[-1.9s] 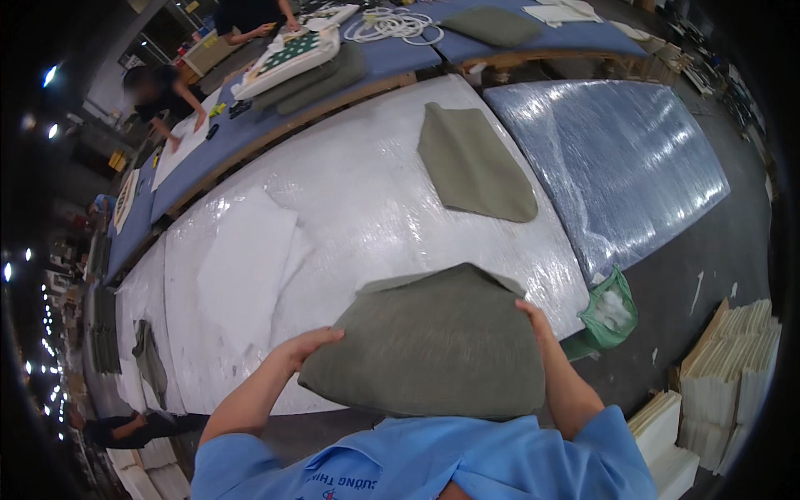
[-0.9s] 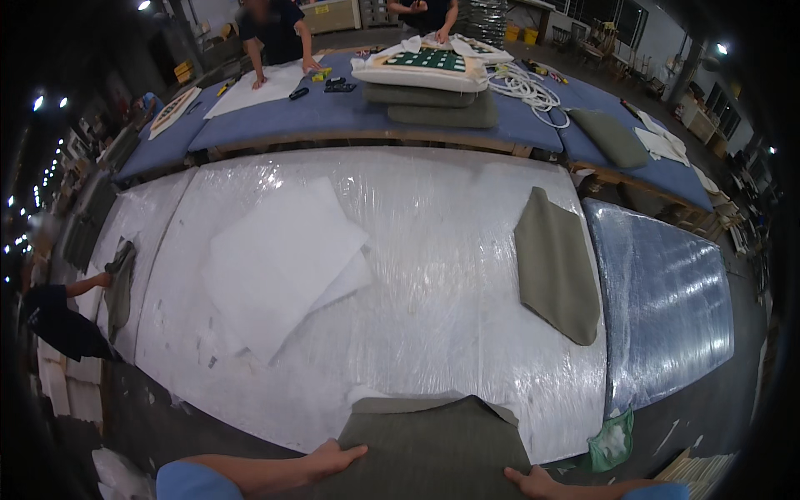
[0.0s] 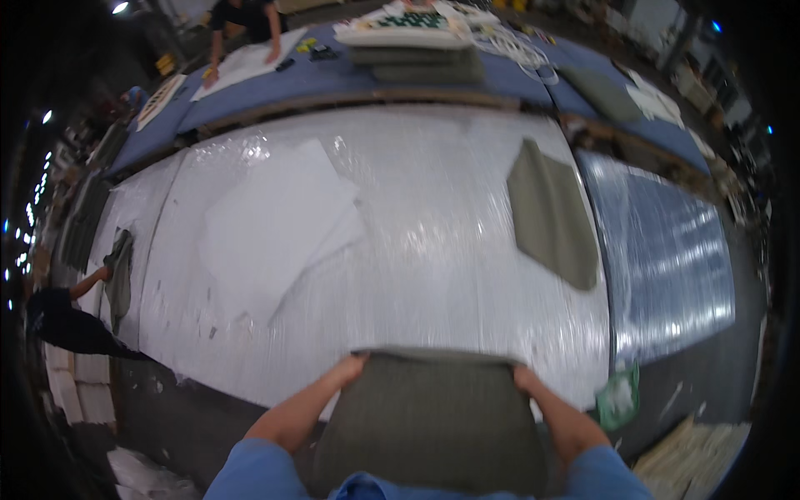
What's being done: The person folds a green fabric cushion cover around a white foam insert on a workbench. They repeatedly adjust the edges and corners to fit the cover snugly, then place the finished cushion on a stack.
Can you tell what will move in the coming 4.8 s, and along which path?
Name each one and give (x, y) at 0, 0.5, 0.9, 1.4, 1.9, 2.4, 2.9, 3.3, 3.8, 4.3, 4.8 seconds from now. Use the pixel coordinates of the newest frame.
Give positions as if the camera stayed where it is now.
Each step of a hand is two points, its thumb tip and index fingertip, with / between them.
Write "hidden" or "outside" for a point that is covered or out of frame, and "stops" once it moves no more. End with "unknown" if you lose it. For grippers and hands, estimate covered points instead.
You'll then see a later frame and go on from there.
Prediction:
green fabric-covered foam cushion: (432, 425) (428, 438) (420, 436) (416, 441) (420, 431) (421, 433) (415, 442) (412, 430) (419, 431) (414, 442) (409, 426)
left hand: (349, 362)/(338, 373) (345, 455)/(325, 450) (347, 421)/(330, 426) (350, 374)/(336, 380) (341, 411)/(314, 411) (354, 422)/(341, 428) (351, 380)/(340, 386) (347, 381)/(313, 378) (360, 424)/(338, 422) (357, 380)/(343, 380) (322, 384)/(337, 388)
right hand: (481, 377)/(480, 376) (507, 453)/(509, 441) (483, 428)/(487, 428) (466, 393)/(477, 401) (492, 403)/(496, 405) (485, 424)/(492, 425) (465, 391)/(480, 398) (476, 383)/(482, 387) (483, 432)/(494, 426) (466, 391)/(476, 398) (482, 374)/(486, 373)

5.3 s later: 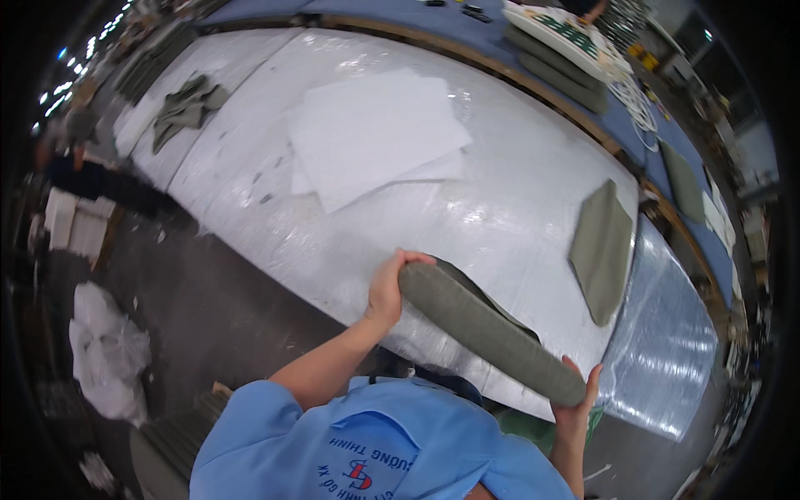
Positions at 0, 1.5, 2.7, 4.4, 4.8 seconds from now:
green fabric-covered foam cushion: (488, 330) (494, 335) (489, 361) (471, 360) (460, 363)
left hand: (400, 251)/(430, 262) (414, 283)/(430, 270) (426, 304)/(431, 297) (432, 309)/(404, 297) (443, 286)/(424, 288)
right hand: (600, 370)/(567, 363) (579, 379)/(566, 352) (517, 419)/(532, 389) (523, 375)/(519, 405) (523, 349)/(517, 377)

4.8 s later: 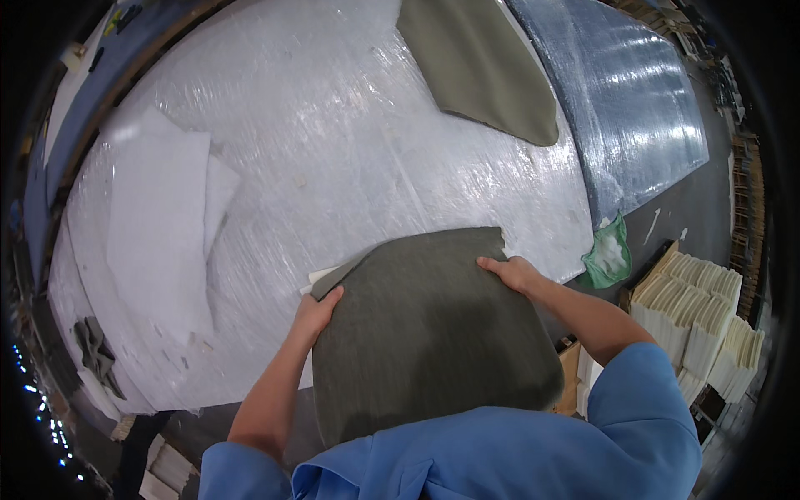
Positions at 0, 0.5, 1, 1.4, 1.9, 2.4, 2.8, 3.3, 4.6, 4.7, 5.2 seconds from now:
green fabric-covered foam cushion: (428, 334) (424, 333) (430, 337) (433, 332) (421, 337) (419, 325) (421, 330) (424, 340) (433, 338) (423, 328) (408, 258)
left hand: (340, 286)/(333, 292) (341, 333)/(315, 312) (392, 368)/(384, 329) (396, 290)/(381, 258) (377, 254)/(365, 249) (388, 251)/(384, 245) (388, 231)/(378, 235) (369, 249)/(359, 250) (258, 339)/(308, 344) (260, 324)/(308, 332) (274, 276)/(291, 263)
right hand: (478, 259)/(500, 276) (501, 306)/(511, 284) (499, 332)/(525, 312) (486, 289)/(516, 275) (417, 239)/(423, 234) (410, 244)/(424, 244) (406, 231)/(417, 231) (427, 234)/(436, 232) (594, 257)/(551, 288) (584, 246)/(548, 278) (523, 218)/(498, 209)

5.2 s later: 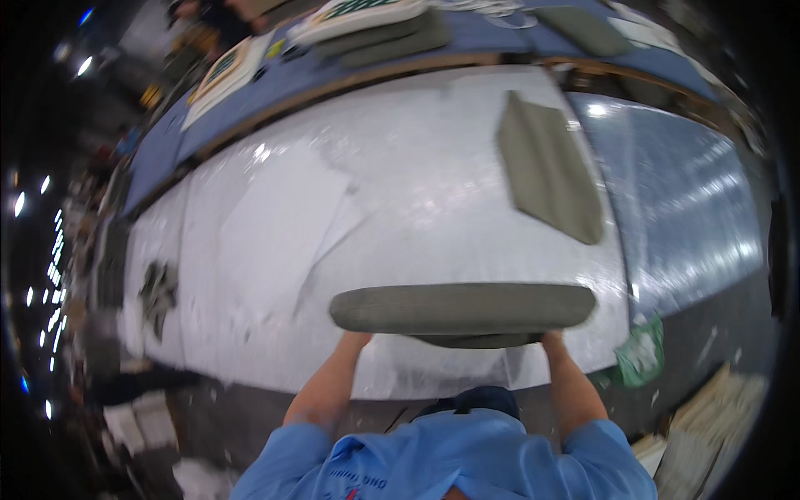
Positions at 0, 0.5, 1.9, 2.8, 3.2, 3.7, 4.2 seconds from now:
green fabric-covered foam cushion: (462, 311) (477, 313) (520, 342) (482, 375) (497, 368) (479, 365) (481, 353)
left hand: (363, 294)/(378, 291) (382, 345)/(376, 300) (552, 348)/(540, 327) (504, 323)/(509, 318) (483, 308)/(480, 297) (482, 316)/(466, 311) (456, 299)/(448, 306)
right hand: (555, 300)/(539, 293) (617, 274)/(580, 248) (574, 314)/(543, 320) (517, 298)/(516, 295) (513, 304)/(516, 299) (509, 289)/(514, 295) (500, 297)/(507, 300)

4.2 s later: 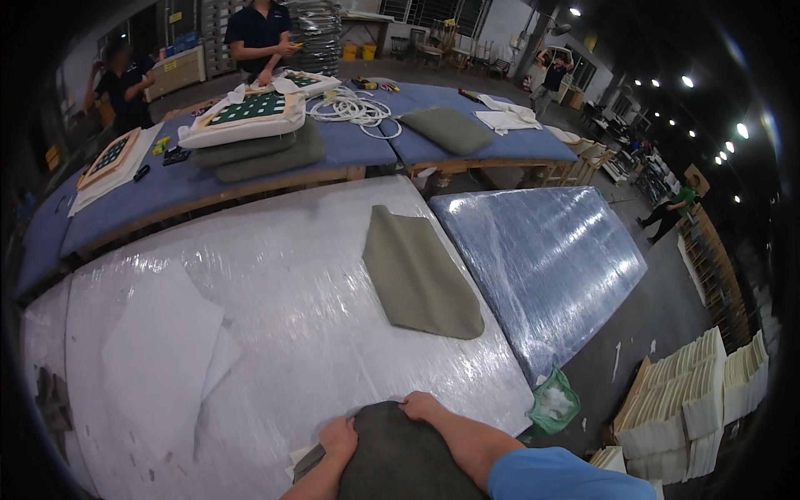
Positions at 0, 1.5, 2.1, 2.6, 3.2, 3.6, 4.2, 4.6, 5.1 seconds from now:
green fabric-covered foam cushion: (395, 460) (380, 464) (369, 466) (378, 468) (378, 471) (378, 474) (376, 466) (382, 489) (384, 493)
left hand: (354, 417)/(347, 424) (321, 448)/(318, 440) (301, 431)/(300, 434) (304, 421)/(302, 429) (316, 433)/(312, 440) (314, 433)/(310, 441) (315, 432)/(311, 439) (297, 432)/(289, 432) (316, 466)/(316, 485)

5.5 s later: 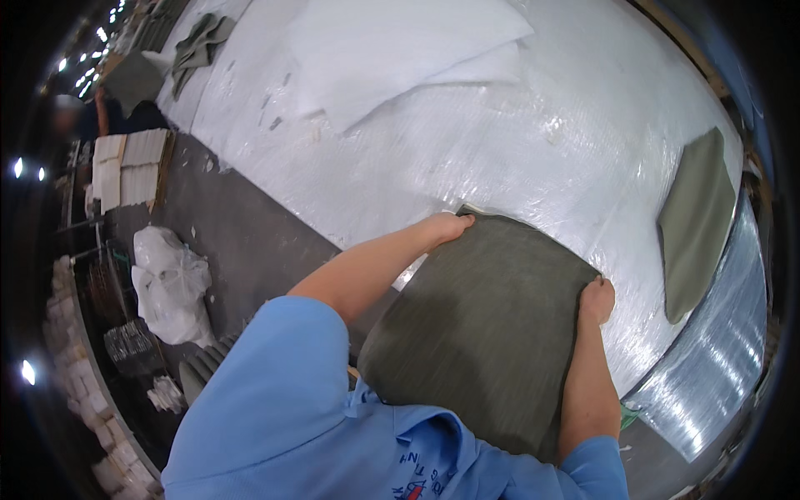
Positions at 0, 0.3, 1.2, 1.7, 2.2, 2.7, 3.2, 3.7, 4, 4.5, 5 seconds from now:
green fabric-covered foam cushion: (480, 330) (493, 324) (506, 328) (504, 313) (526, 285) (535, 354) (540, 362) (560, 376) (568, 376) (574, 371) (551, 368)
left hand: (474, 216)/(462, 231) (429, 247)/(451, 257) (451, 280)/(454, 303) (439, 227)/(457, 209) (559, 380)/(628, 306) (635, 321)/(655, 255) (651, 273)/(648, 269) (710, 282)/(699, 275) (738, 286)/(718, 271) (725, 294)/(715, 285) (656, 335)/(685, 325)
right hand: (600, 274)/(598, 281) (596, 270)/(607, 268) (596, 337)/(581, 351) (592, 312)/(574, 316) (572, 276)/(558, 254) (699, 326)/(717, 305) (687, 348)/(684, 340) (704, 337)/(678, 336) (701, 339)/(674, 341) (695, 361)/(706, 349) (683, 371)/(677, 362)

